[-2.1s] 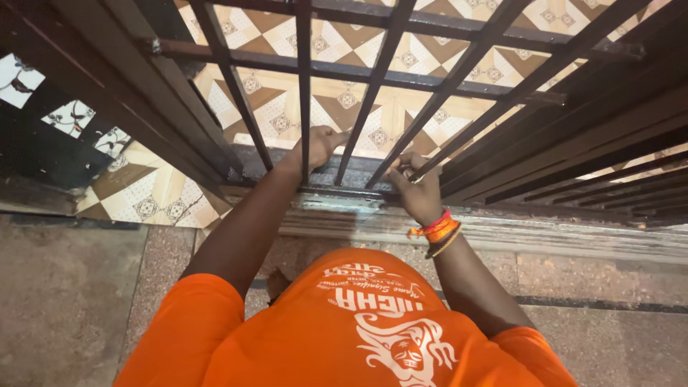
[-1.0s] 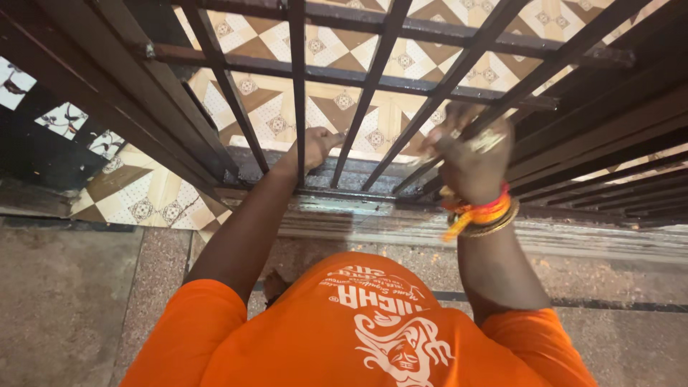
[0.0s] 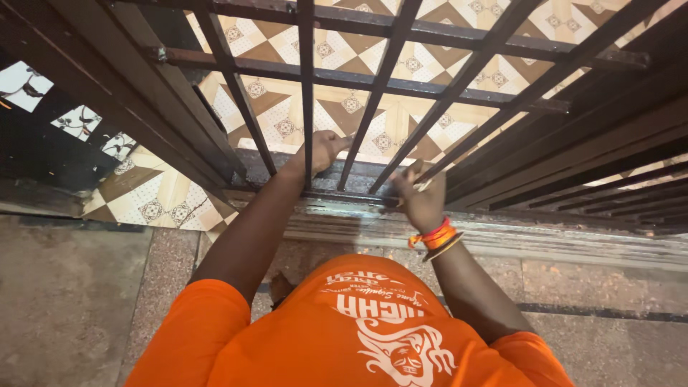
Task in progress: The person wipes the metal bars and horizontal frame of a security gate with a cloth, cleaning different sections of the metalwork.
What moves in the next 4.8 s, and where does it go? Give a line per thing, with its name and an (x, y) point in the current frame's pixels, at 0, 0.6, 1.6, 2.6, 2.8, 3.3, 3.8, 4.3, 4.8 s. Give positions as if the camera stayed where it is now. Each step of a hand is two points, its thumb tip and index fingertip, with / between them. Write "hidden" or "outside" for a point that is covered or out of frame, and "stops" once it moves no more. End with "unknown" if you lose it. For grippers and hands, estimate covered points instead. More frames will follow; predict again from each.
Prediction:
beige and brown cleaning cloth: (419, 183) (419, 188) (481, 151) (419, 185) (461, 165) (424, 178) (419, 185) (424, 175) (431, 136)
left hand: (355, 137)/(344, 149) (359, 138)/(351, 148) (354, 137)/(348, 149) (352, 142)/(364, 143) (352, 133)/(366, 155) (352, 144)/(357, 167) (346, 163)/(362, 175) (356, 135)/(366, 168) (354, 136)/(366, 154)
right hand: (395, 176)/(406, 181) (392, 181)/(406, 185) (439, 142)/(456, 142) (398, 174)/(412, 175) (428, 156)/(443, 152) (397, 171)/(409, 173) (396, 171)/(407, 171) (422, 177)/(423, 148) (401, 119)/(406, 125)

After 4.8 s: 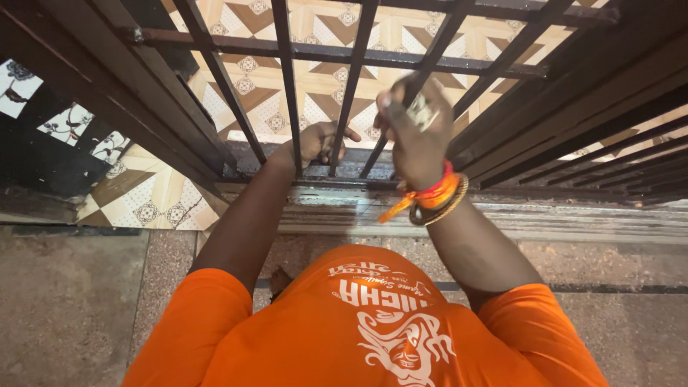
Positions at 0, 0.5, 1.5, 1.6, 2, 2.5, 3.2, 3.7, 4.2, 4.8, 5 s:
beige and brown cleaning cloth: (419, 114) (413, 112) (385, 141) (371, 157) (402, 101) (386, 124) (393, 136) (366, 173) (391, 145) (391, 143) (440, 118)
left hand: (343, 123)/(356, 140) (343, 121)/(354, 137) (342, 117)/(352, 136) (341, 116)/(350, 136) (335, 113)/(343, 134) (337, 116)/(343, 138) (335, 122)/(345, 141) (280, 98)/(331, 120) (340, 194)/(306, 166) (306, 133)/(307, 141) (309, 136)/(311, 143)
right hand: (387, 98)/(393, 105) (368, 110)/(380, 123) (353, 135)/(360, 135) (340, 153)/(355, 161) (366, 97)/(374, 100) (355, 128)/(358, 124) (359, 127)/(364, 136) (343, 167)/(350, 178) (357, 134)/(366, 147) (359, 132)/(370, 151) (425, 113)/(419, 95)

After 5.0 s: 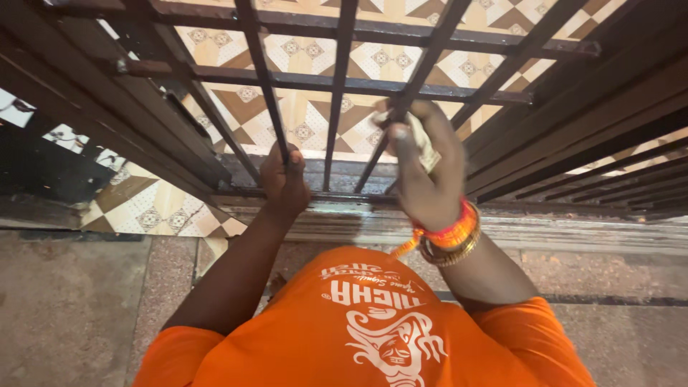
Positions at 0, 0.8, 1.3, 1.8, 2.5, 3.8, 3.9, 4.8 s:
beige and brown cleaning cloth: (417, 138) (455, 138) (449, 145) (413, 172) (422, 168) (449, 150) (445, 149) (400, 169)
left hand: (295, 154)/(299, 159) (317, 153)/(301, 163) (313, 151)/(298, 159) stops
right hand: (402, 133)/(396, 116) (426, 118)/(434, 132) (421, 129)/(427, 134) (391, 161)/(401, 157) (403, 153)/(410, 141) (425, 130)/(433, 129) (423, 124)/(433, 122) (382, 161)/(391, 165)

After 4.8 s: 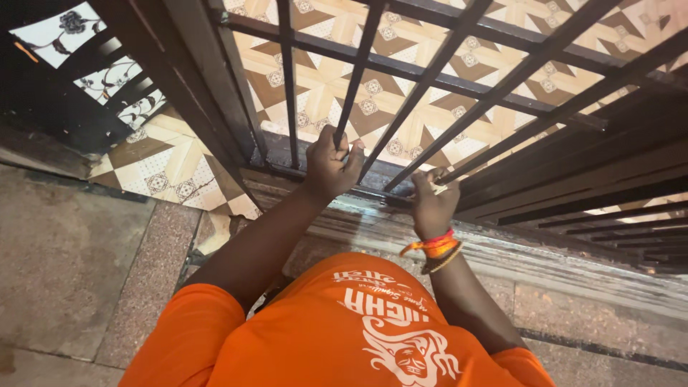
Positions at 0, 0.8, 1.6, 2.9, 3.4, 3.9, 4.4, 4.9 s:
beige and brown cleaning cloth: (436, 181) (478, 173) (427, 221) (546, 182) (591, 175) (431, 108) (380, 103) (305, 76)
left hand: (360, 142)/(347, 144) (361, 142)/(346, 146) (360, 140)/(345, 141) (362, 149)/(347, 153) (360, 144)/(348, 150) (361, 146)/(348, 149) (373, 162)/(356, 158) (374, 162)/(369, 142)
right hand: (419, 169)/(428, 175) (453, 150)/(456, 158) (425, 227)/(437, 203) (532, 198)/(526, 140) (563, 192)/(576, 169) (447, 139)/(466, 66) (393, 136)/(411, 48) (339, 101)/(329, 18)

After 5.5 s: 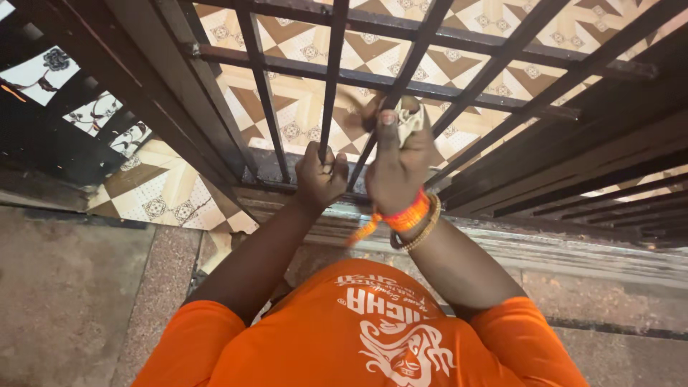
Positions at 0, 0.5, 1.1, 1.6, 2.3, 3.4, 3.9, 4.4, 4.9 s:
beige and brown cleaning cloth: (402, 123) (447, 187) (423, 213) (385, 205) hidden (380, 201) (384, 202) (387, 202) (349, 198)
right hand: (384, 117)/(374, 112) (432, 183)/(430, 163) (418, 215)/(428, 215) (373, 218)/(390, 204) (272, 208)/(273, 188) (369, 227)/(388, 202) (293, 208)/(288, 178) (380, 225)/(391, 208) (347, 220)/(353, 201)

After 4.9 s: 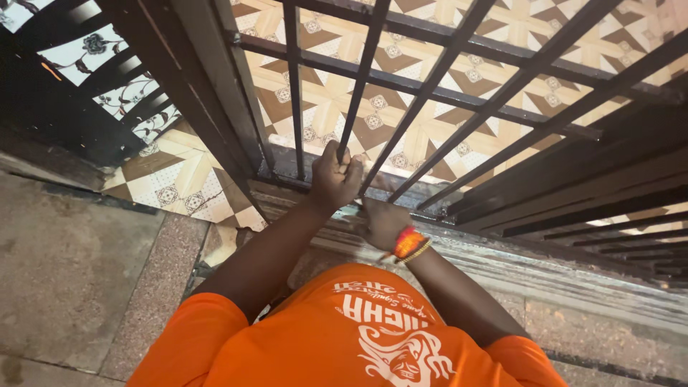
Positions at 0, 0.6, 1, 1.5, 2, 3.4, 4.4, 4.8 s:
beige and brown cleaning cloth: (360, 203) (379, 210) (391, 214) hidden hidden hidden hidden hidden
left hand: (358, 157)/(348, 160) (356, 154)/(343, 159) (356, 153)/(345, 159) (351, 153)/(340, 159) (356, 162)/(339, 170) (361, 174)/(359, 174) (362, 172)/(356, 174) (359, 173)/(353, 173)
right hand: (356, 224)/(363, 206) (350, 223)/(367, 210) (377, 237)/(402, 203) (376, 224)/(390, 210) (376, 226)/(394, 213) (381, 219)/(398, 208) (381, 245)/(404, 207) (367, 211)/(385, 195)

